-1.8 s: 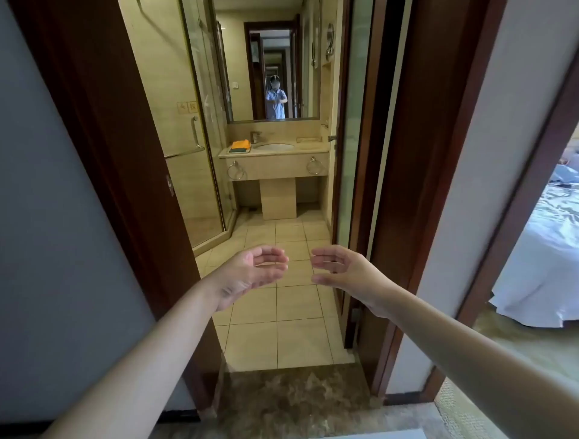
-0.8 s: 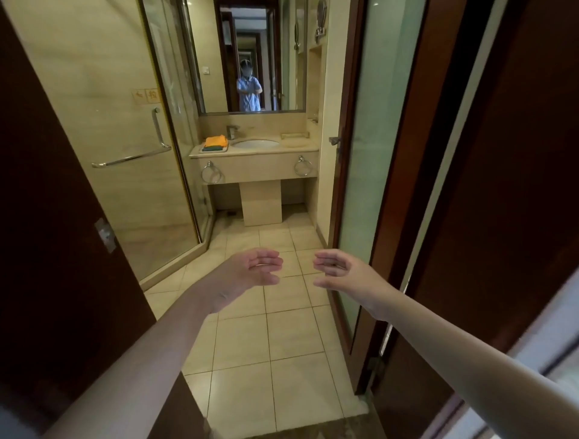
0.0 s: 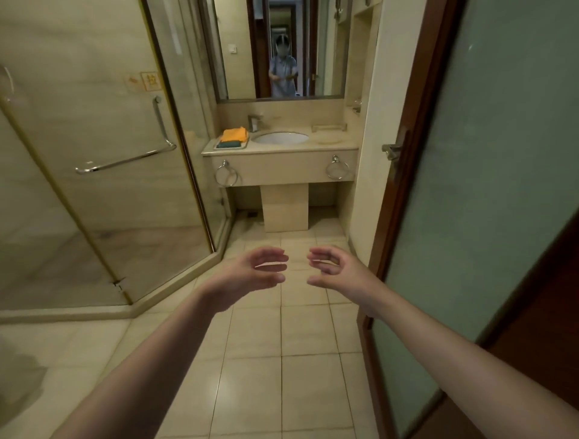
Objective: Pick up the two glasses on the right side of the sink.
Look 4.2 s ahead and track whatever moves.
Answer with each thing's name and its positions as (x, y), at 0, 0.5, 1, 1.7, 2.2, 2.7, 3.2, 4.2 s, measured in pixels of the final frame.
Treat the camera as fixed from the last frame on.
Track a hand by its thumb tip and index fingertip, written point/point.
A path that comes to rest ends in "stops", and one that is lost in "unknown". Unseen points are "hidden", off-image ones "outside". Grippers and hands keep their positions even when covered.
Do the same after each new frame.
left hand: (286, 279)/(287, 252) (266, 191)/(269, 177) (283, 160)/(285, 151) (268, 136)/(270, 129) (271, 129)/(272, 125) (278, 125)/(279, 122) (293, 122)/(296, 119) (342, 109)/(345, 105)
right hand: (303, 276)/(306, 246) (289, 194)/(293, 179) (298, 162)/(300, 154) (279, 139)/(280, 133) (280, 132)/(281, 128) (285, 125)/(286, 121) (299, 121)/(301, 116) (351, 106)/(355, 106)

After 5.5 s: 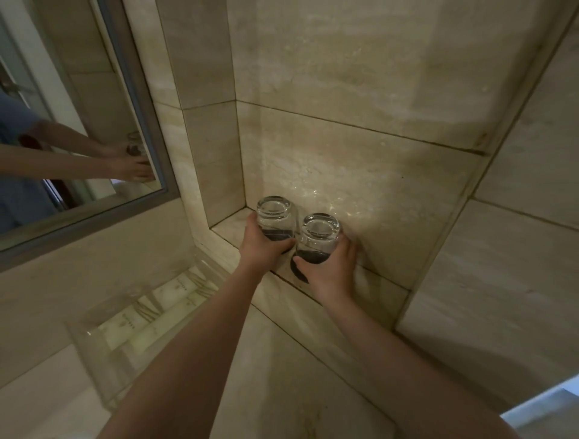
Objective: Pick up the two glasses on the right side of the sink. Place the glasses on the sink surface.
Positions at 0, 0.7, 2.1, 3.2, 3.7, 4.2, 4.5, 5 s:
clear drinking glass: (276, 220) (213, 262) outside outside outside outside outside (178, 415)
clear drinking glass: (318, 240) (316, 245) (222, 429) outside outside outside outside outside
left hand: (301, 242)/(267, 213) (237, 286)/(197, 248) outside outside/(140, 426) outside/(147, 419) outside/(157, 408) outside/(162, 395) (205, 432)/(173, 375)
right hand: (294, 255)/(334, 229) (292, 260)/(334, 235) outside/(225, 416) outside/(238, 429) outside/(248, 415) outside/(238, 410) outside/(230, 399) outside/(220, 388)

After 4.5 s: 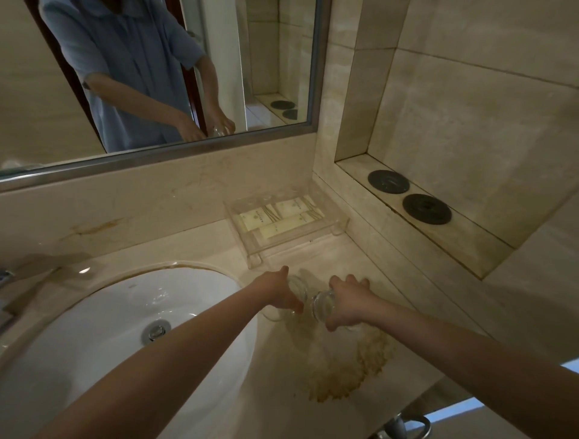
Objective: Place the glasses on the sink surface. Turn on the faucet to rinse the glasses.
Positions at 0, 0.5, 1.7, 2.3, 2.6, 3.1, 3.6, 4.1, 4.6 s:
clear drinking glass: (287, 296) (294, 277) (303, 271) (299, 272) (287, 275) (189, 313) (65, 368) (24, 361) (41, 354)
clear drinking glass: (329, 309) (322, 298) (338, 289) (324, 297) (324, 297) (324, 297) hidden hidden hidden
left hand: (303, 308)/(285, 262) (311, 293)/(293, 254) (317, 287)/(300, 231) (206, 338)/(186, 311) (161, 410)/(145, 395) (153, 376)/(137, 354) (95, 384)/(52, 355) (51, 367)/(20, 362) (63, 349)/(32, 351)
right hand: (323, 325)/(330, 283) (311, 303)/(325, 273) (318, 294)/(326, 254) (283, 278)/(305, 242) (271, 284)/(289, 256) (174, 334)/(184, 283) (38, 398)/(58, 337) (3, 369)/(23, 325) (2, 280)/(9, 276)

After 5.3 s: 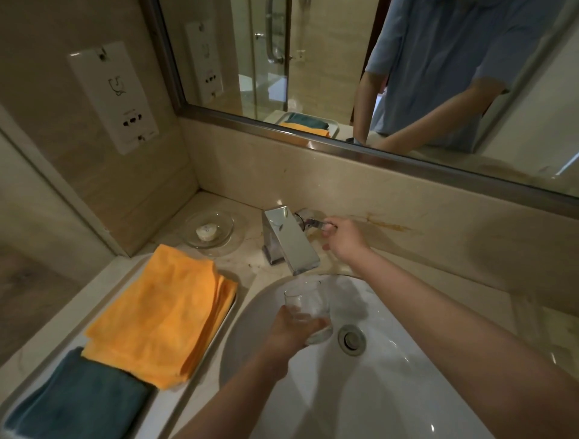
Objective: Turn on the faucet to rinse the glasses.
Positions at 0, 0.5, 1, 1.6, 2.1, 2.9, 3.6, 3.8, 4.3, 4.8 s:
clear drinking glass: (308, 314) (311, 327) (301, 334) (306, 346) (298, 328) (302, 320) (296, 320) (295, 318) (301, 314) (296, 316)
left hand: (332, 318)/(317, 309) (320, 322)/(326, 331) (294, 297)/(305, 308) (296, 330)/(313, 339) (289, 326)/(287, 310) (282, 301)/(310, 312) (278, 300)/(306, 306) (280, 298)/(305, 305) (283, 294)/(296, 300) (285, 312)/(309, 317)
right hand: (328, 226)/(318, 228) (299, 287)/(299, 297) (301, 296)/(293, 309) (285, 334)/(305, 301) (297, 321)/(295, 312) (304, 325)/(297, 326) (288, 322)/(279, 317) (289, 311)/(282, 313) (317, 288)/(310, 298) (280, 314)/(303, 285)

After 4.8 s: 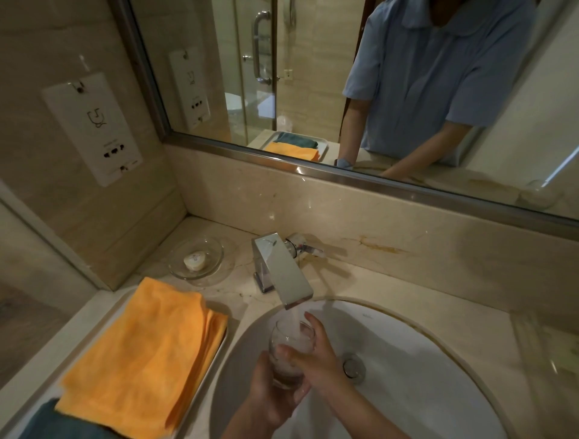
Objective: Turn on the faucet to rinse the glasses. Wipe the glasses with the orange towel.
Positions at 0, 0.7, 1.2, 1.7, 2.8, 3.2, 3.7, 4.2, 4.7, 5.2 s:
clear drinking glass: (291, 349) (298, 372) (299, 360) (309, 363) (302, 357) (302, 359) (285, 391) (296, 390) (303, 373) (317, 391)
left hand: (279, 345)/(305, 349) (316, 362)/(294, 355) (308, 343)/(310, 355) (301, 326)/(326, 346) (319, 359)/(317, 347) (324, 382)/(298, 328) (289, 421)/(281, 341) (264, 393)/(314, 343) (247, 430)/(314, 384) (321, 438)/(297, 353)
right hand: (274, 349)/(297, 314) (292, 334)/(289, 355) (334, 253)/(329, 253) (324, 253)/(318, 250) (324, 256)/(321, 247) (323, 264)/(318, 251) (318, 359)/(294, 369) (311, 380)/(280, 382) (302, 422)/(324, 360) (293, 416)/(288, 383)

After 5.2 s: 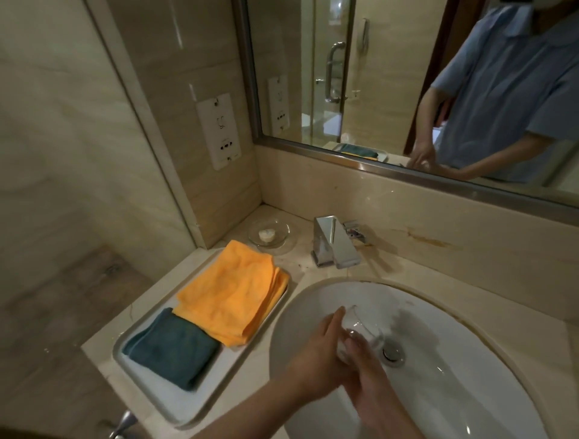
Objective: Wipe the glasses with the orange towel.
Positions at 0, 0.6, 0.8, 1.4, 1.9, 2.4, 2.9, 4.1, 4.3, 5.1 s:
clear drinking glass: (356, 331) (360, 346) (331, 346) (278, 325) (289, 321) (280, 313) (283, 308) (259, 297) (255, 295) (251, 289)
orange towel: (233, 291) (233, 289) (232, 290) (220, 287) (226, 287) (227, 285) (231, 291) (218, 285) (221, 289) (215, 288)
left hand: (356, 364)/(343, 301) (245, 339)/(244, 292) (236, 311)/(239, 297) (213, 264)/(217, 268) (212, 261)/(222, 262) (220, 298)/(237, 297) (239, 275)/(249, 268) (241, 289)/(253, 285) (235, 280)/(245, 264) (220, 289)/(245, 271)
right hand: (336, 338)/(333, 327) (340, 360)/(369, 348) (308, 360)/(342, 347) (255, 339)/(290, 325) (269, 337)/(299, 324) (258, 328)/(290, 315) (259, 325)/(290, 309) (233, 313)/(265, 272) (231, 313)/(263, 273) (227, 300)/(260, 271)

